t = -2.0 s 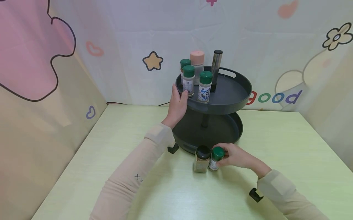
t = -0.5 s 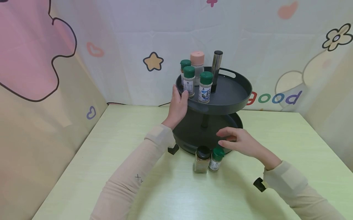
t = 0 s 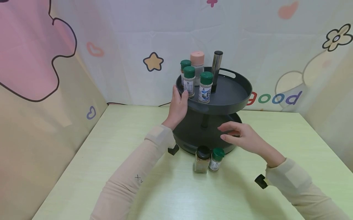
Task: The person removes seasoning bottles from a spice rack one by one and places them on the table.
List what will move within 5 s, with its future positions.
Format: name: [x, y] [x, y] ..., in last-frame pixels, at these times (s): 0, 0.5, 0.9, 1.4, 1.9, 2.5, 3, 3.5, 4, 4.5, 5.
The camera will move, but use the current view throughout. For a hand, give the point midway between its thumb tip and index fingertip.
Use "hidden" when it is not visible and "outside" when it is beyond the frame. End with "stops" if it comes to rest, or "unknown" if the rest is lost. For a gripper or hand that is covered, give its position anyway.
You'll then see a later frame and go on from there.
green-capped seasoning bottle with white picture label: [205, 87] [205, 87] [205, 87] [205, 87] [205, 87] [205, 87] [205, 87] [205, 87] [210, 88] [212, 89] [214, 89]
right hand: [219, 131] [220, 125] [221, 119] [225, 108] [226, 101] [223, 98] [220, 93] [216, 90] [210, 89] stops

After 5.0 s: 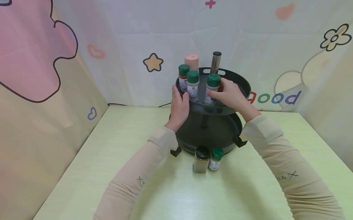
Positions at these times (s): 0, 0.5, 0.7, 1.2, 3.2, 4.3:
green-capped seasoning bottle with white picture label: [212, 89] [213, 89] [213, 89] [216, 87] [230, 82] [235, 89]
right hand: [209, 90] [210, 90] [210, 90] [213, 87] [224, 79] [229, 87]

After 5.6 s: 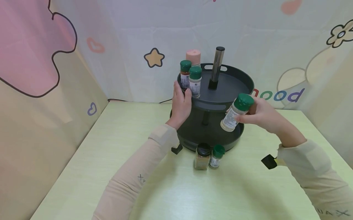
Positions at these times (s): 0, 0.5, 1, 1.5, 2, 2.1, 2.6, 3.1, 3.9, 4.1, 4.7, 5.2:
green-capped seasoning bottle with white picture label: [236, 112] [236, 122] [236, 128] [235, 133] [235, 137] [235, 138] [234, 143] [233, 147] [231, 152] stops
right hand: [231, 112] [231, 120] [230, 127] [230, 133] [230, 137] [230, 137] [228, 142] [227, 146] [226, 151] stops

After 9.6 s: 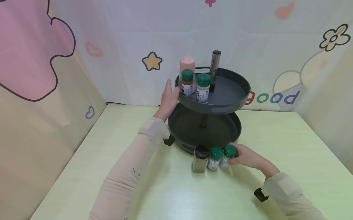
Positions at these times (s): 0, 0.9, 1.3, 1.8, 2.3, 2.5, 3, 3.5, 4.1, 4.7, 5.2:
left hand: [175, 84] [180, 87] [182, 89] [185, 92] [188, 97] unknown
right hand: [222, 154] [222, 153] [221, 153] [221, 153] [222, 153] [222, 153] [222, 153] [222, 153] [222, 153] [224, 151] [226, 146]

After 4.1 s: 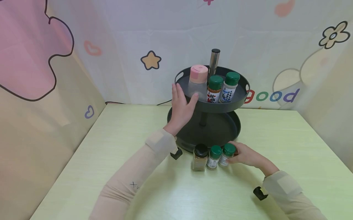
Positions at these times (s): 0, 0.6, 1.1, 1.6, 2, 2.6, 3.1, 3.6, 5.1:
right hand: [222, 152] [224, 149] [226, 145] [230, 133] [235, 120] [239, 107] [242, 97] [236, 90] [225, 88]

